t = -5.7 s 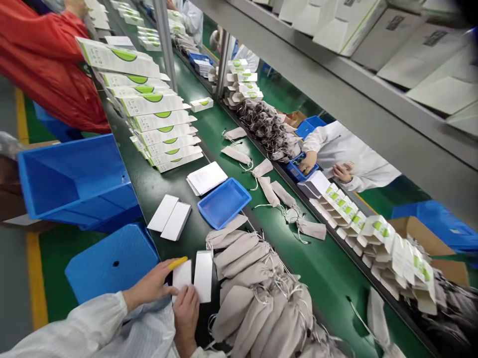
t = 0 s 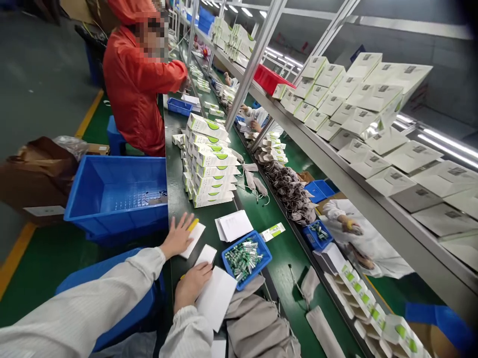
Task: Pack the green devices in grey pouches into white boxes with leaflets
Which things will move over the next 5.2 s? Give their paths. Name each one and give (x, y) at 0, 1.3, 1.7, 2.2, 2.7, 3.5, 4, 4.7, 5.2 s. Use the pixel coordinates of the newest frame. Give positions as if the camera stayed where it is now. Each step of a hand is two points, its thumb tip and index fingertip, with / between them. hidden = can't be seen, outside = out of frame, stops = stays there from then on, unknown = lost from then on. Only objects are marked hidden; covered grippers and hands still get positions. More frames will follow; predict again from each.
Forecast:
small white battery box: (205, 260) (237, 259) (254, 254) (256, 263) (243, 214) (207, 220) (189, 223) (188, 218) (188, 218)
small white battery box: (193, 239) (193, 239) (193, 239) (193, 239) (193, 239) (193, 239) (195, 243) (192, 259) (193, 271)
left hand: (194, 241)/(201, 229) (242, 243)/(243, 231) (265, 240)/(262, 235) (271, 244)/(267, 240) (250, 196)/(248, 201) unknown
right hand: (189, 274)/(201, 260) (239, 264)/(238, 262) (258, 259)/(258, 264) (261, 267)/(259, 271) (242, 252)/(256, 243) (236, 250)/(243, 243) (188, 266)/(199, 240) (192, 276)/(198, 258) (196, 282)/(190, 274)

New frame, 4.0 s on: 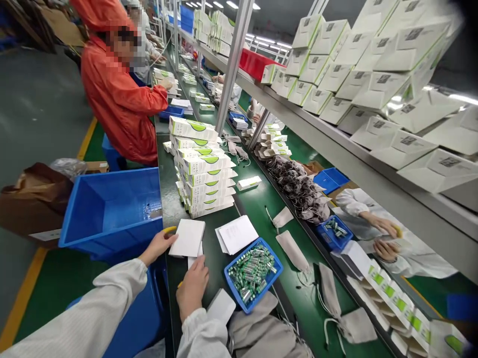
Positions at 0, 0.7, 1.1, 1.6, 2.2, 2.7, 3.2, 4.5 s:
small white battery box: (221, 307) (221, 307) (221, 307) (221, 307) (221, 307) (221, 307) (221, 307) (203, 312)
small white battery box: (195, 261) (192, 280) (193, 296) (260, 276) (269, 273) (268, 277) (271, 271) hidden
left hand: (177, 229)/(176, 228) (186, 301)/(194, 263) (187, 303)/(192, 275) (267, 260)/(262, 248) (263, 285)/(269, 261) (259, 262)/(259, 253) (254, 266)/(255, 249) (198, 311)/(203, 292)
right hand: (188, 289)/(199, 257) (194, 300)/(200, 278) (197, 309)/(190, 299) (260, 280)/(262, 279) (261, 281)/(260, 285) (258, 285)/(276, 280) (261, 275)/(276, 272) unknown

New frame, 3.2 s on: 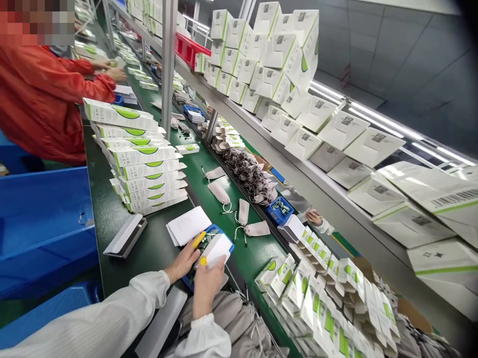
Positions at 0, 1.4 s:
small white battery box: (162, 322) (147, 315)
left hand: (203, 253)/(205, 237) (141, 313)/(148, 293)

